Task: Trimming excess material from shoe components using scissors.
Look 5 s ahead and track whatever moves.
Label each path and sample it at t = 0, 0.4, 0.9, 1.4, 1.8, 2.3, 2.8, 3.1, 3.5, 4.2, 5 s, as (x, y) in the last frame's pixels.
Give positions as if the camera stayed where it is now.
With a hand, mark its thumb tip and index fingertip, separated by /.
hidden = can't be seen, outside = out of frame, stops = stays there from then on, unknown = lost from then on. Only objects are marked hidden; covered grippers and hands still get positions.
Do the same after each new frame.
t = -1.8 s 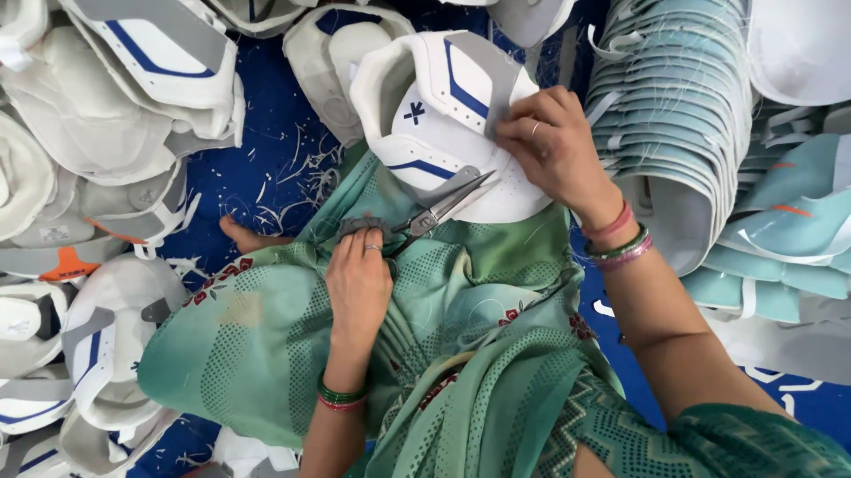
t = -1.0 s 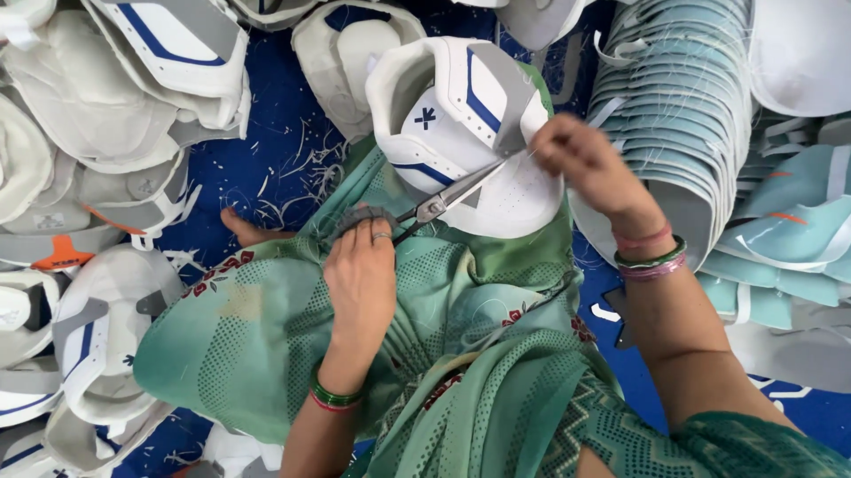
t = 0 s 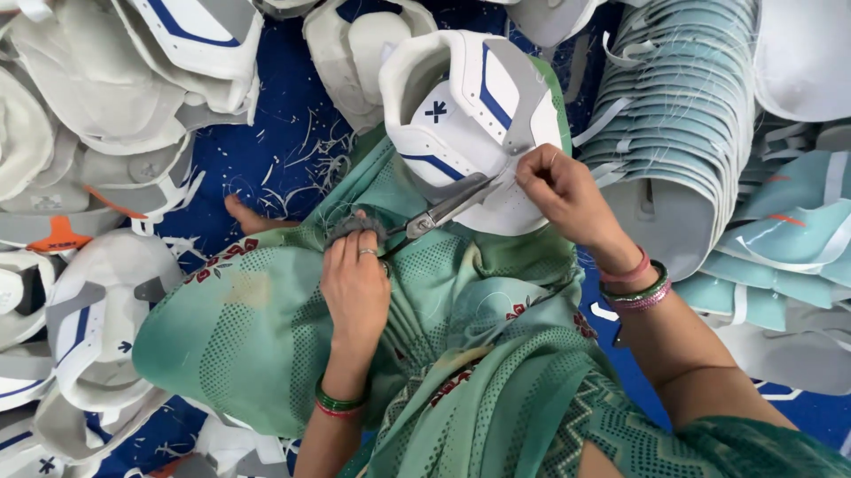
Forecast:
large metal scissors: (423, 223) (390, 216) (367, 215) (420, 167) (424, 160) (409, 181) (412, 183) (415, 179) (410, 178) (412, 177) (407, 144)
white shoe upper with blue stripes and orange heel: (475, 133) (470, 131) (458, 142) (554, 96) (544, 94) (538, 89) (542, 96) (535, 92) (543, 90) (548, 90) (531, 96)
left hand: (373, 260)/(370, 230) (367, 261)/(357, 236) (397, 247)/(371, 244) (468, 200)/(445, 194) (464, 197)/(443, 180) (360, 210)/(357, 183) (356, 200)/(354, 181) (361, 200)/(363, 174) (367, 218)/(362, 190) (376, 212)/(373, 187) (455, 185)/(436, 171)
right hand: (521, 179)/(521, 180) (701, 100)/(697, 99) (443, 209)/(440, 154) (650, 111)/(636, 75) (497, 162)/(486, 126) (521, 103)/(521, 112) (534, 108)/(533, 115) (541, 113)/(537, 120) (521, 154)/(515, 147) (517, 143)/(517, 127) (504, 216)/(485, 178)

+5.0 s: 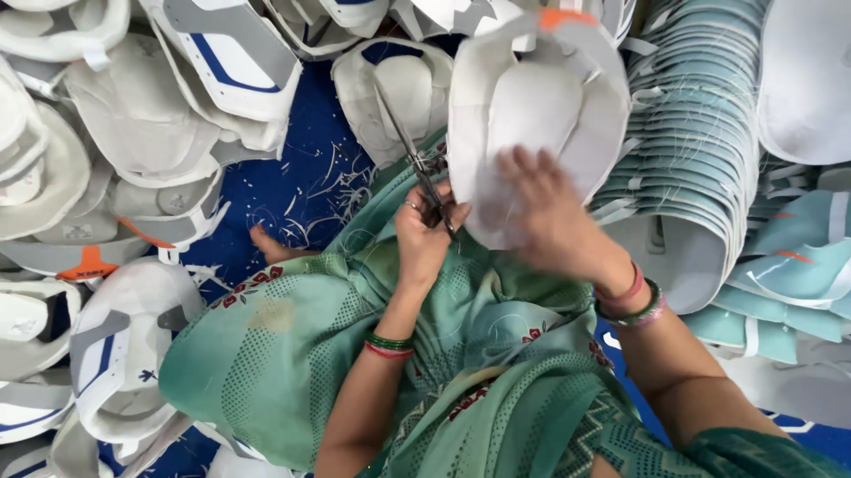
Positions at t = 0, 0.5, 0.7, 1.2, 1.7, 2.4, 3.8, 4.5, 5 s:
large metal scissors: (419, 167) (411, 155) (372, 176) (221, 207) (222, 244) (328, 254) (369, 247) (303, 255) (287, 246)
white shoe upper with blue stripes and orange heel: (536, 126) (557, 145) (562, 129) (194, 362) (93, 458) hidden hidden hidden (325, 400)
left hand: (463, 207)/(446, 193) (465, 202)/(448, 191) (436, 209)/(416, 194) (334, 258)/(327, 202) (333, 280)/(316, 244) (350, 302)/(302, 273) (351, 299)/(323, 269) (366, 289)/(343, 276) (322, 338)/(321, 290)
right hand: (511, 236)/(494, 199) (579, 163)/(577, 142) (579, 161)/(577, 136) (493, 151)/(471, 139) (466, 157)/(456, 124) (465, 189)/(472, 110) (465, 206)/(487, 133) (538, 167)/(499, 164) (477, 306)/(448, 290)

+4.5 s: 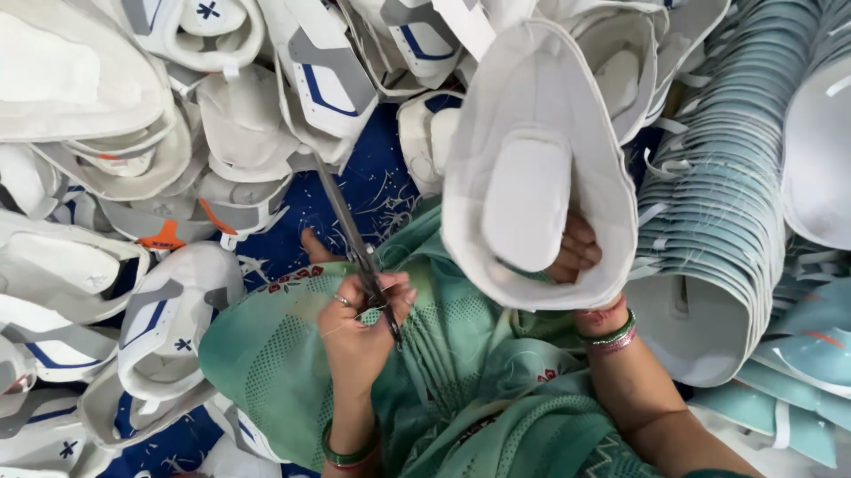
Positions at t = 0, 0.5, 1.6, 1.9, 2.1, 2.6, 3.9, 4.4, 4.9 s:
large metal scissors: (362, 255) (345, 248) (127, 297) (127, 301) (128, 297) (127, 285) (455, 244) (470, 259) (478, 261)
white shoe upper with blue stripes and orange heel: (535, 170) (409, 331) outside outside outside outside hidden hidden hidden
white shoe upper with blue stripes and orange heel: (429, 137) (429, 137) (431, 133) (414, 130) (423, 138) (564, 36) (549, 187) (544, 186) (538, 186)
left hand: (410, 294)/(392, 280) (359, 335)/(365, 293) (220, 278)/(202, 278) (220, 281)/(202, 279) (224, 279)/(206, 280) (220, 272)/(202, 272) (427, 276)/(424, 245) (433, 290)/(431, 264) (441, 294)/(438, 267)
right hand: (580, 206)/(546, 200) (506, 329)/(480, 311) (456, 124)/(478, 122) (447, 149)/(461, 140) (495, 112)/(504, 100) (662, 60)/(660, 17) (567, 226)/(567, 211) (598, 219)/(594, 204) (569, 205)/(576, 200)

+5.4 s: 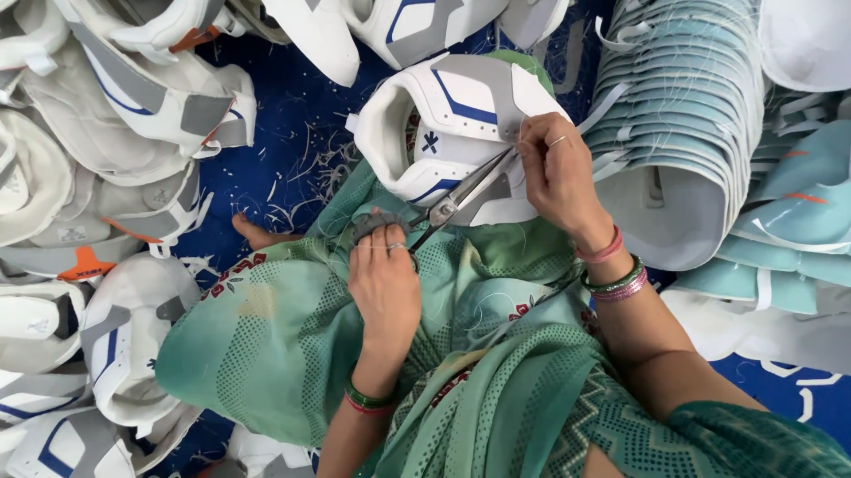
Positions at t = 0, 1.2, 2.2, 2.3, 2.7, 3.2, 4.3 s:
large metal scissors: (443, 211) (388, 192) (409, 216) (409, 213) (410, 215) (418, 213) (58, 143)
white shoe upper with blue stripes and orange heel: (459, 138) (538, 112) (521, 116) (519, 117) (523, 115) (520, 114) (333, 90)
left hand: (400, 255)/(393, 223) (460, 229)/(428, 202) (372, 252)/(358, 218) (363, 246)/(356, 220) (365, 249)/(360, 221) (368, 245)/(368, 223) (238, 124)/(214, 138)
right hand: (522, 143)/(530, 142) (572, 128)/(568, 96) (495, 142)/(498, 139) (494, 142)/(499, 141) (498, 142)/(497, 140) (497, 138)/(500, 141) (523, 198)/(503, 165)

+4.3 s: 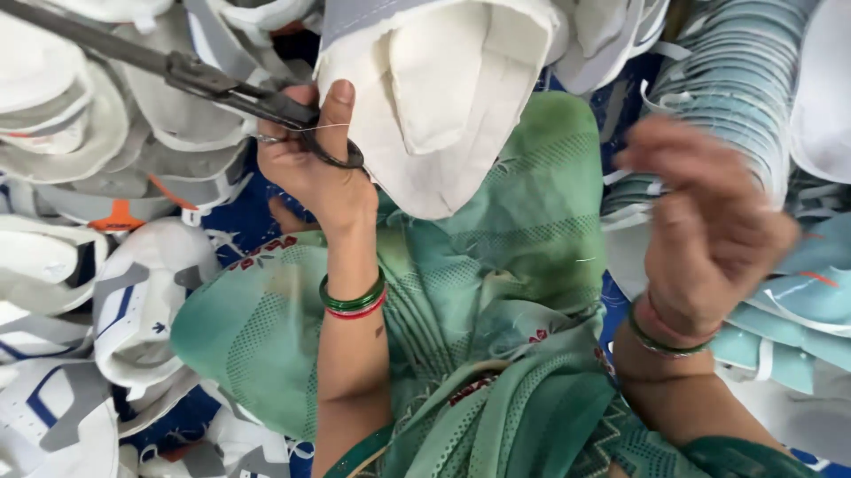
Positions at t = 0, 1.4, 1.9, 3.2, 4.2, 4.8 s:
large metal scissors: (193, 73) (230, 152) (259, 153) (202, 135) (500, 264) (510, 266)
white shoe upper with blue stripes and orange heel: (436, 86) (447, 190) (455, 185) (402, 150) (658, 72) (662, 79)
left hand: (345, 95)/(319, 104) (342, 174)/(330, 176) (352, 176)/(340, 175) (289, 147)/(279, 137) (460, 300)/(454, 270) (470, 302)/(465, 272)
right hand: (605, 213)/(597, 178) (546, 103)/(537, 86) (666, 101)/(729, 38) (513, 137)/(469, 132) (615, 169)/(583, 152) (632, 191)/(598, 172)

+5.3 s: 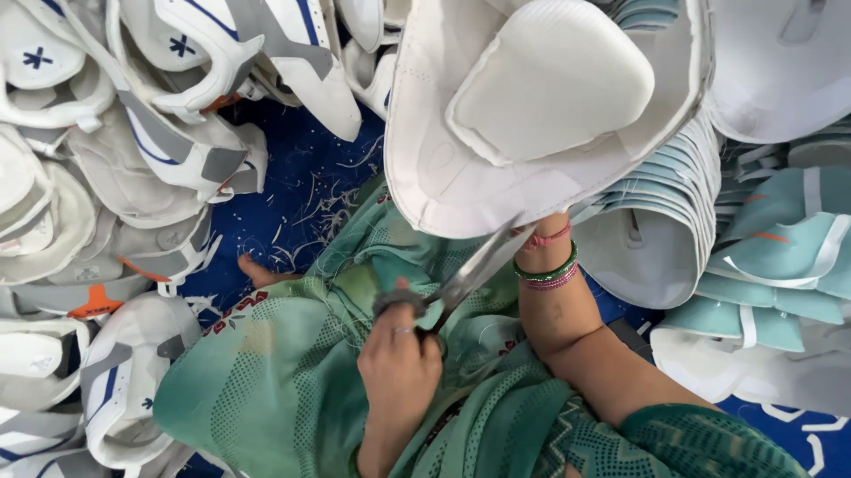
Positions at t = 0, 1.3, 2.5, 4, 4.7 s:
large metal scissors: (449, 295) (393, 320) (422, 317) (395, 301) (405, 332)
white shoe upper with blue stripes and orange heel: (543, 96) (414, 163) (396, 187) (384, 169) (371, 162)
left hand: (422, 330)/(410, 296) (386, 378)/(364, 323) (407, 382)/(399, 354) (416, 377)/(414, 350) (400, 416)/(395, 375)
right hand: (561, 201)/(525, 187) (514, 138)/(469, 76) (470, 212)/(459, 134) (429, 269)/(415, 208) (483, 216)/(450, 166)

